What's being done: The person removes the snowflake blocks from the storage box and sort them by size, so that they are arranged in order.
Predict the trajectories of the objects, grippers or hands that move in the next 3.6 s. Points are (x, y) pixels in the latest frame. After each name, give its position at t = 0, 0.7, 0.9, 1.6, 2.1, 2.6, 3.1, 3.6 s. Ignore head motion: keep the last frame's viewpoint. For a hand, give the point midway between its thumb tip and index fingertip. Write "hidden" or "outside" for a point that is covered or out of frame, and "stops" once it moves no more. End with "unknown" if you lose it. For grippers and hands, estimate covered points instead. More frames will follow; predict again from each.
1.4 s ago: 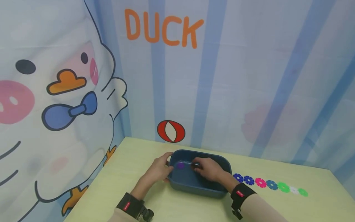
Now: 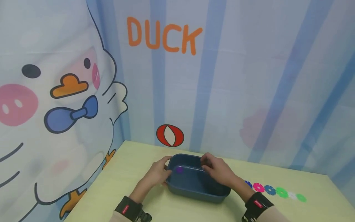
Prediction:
brown snowflake block: hidden (231, 167) (236, 167) (251, 174) (264, 178) (278, 185) (288, 187) (301, 191)
right hand: (199, 160) (225, 161) (230, 163) (244, 168) (255, 171) (267, 177) (278, 179) (290, 182)

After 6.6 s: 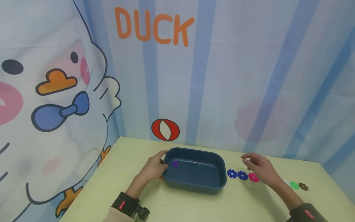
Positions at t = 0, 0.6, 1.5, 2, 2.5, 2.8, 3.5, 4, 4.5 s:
purple snowflake block: (176, 163) (176, 163) (176, 163) (176, 163) (175, 163) (174, 163) (183, 158) (200, 155) (221, 155)
right hand: (237, 155) (211, 152) (186, 152) (177, 157) (175, 159) (175, 160) (181, 155) (196, 152) (216, 151)

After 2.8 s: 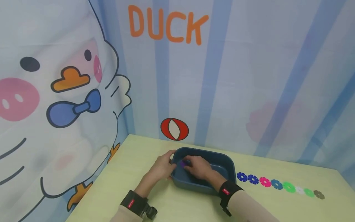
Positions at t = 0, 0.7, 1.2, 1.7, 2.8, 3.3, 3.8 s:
purple snowflake block: (183, 163) (192, 159) (210, 157) (232, 159) (269, 172) (285, 176) hidden
right hand: (183, 160) (189, 156) (205, 153) (226, 154) (260, 165) (275, 170) unknown

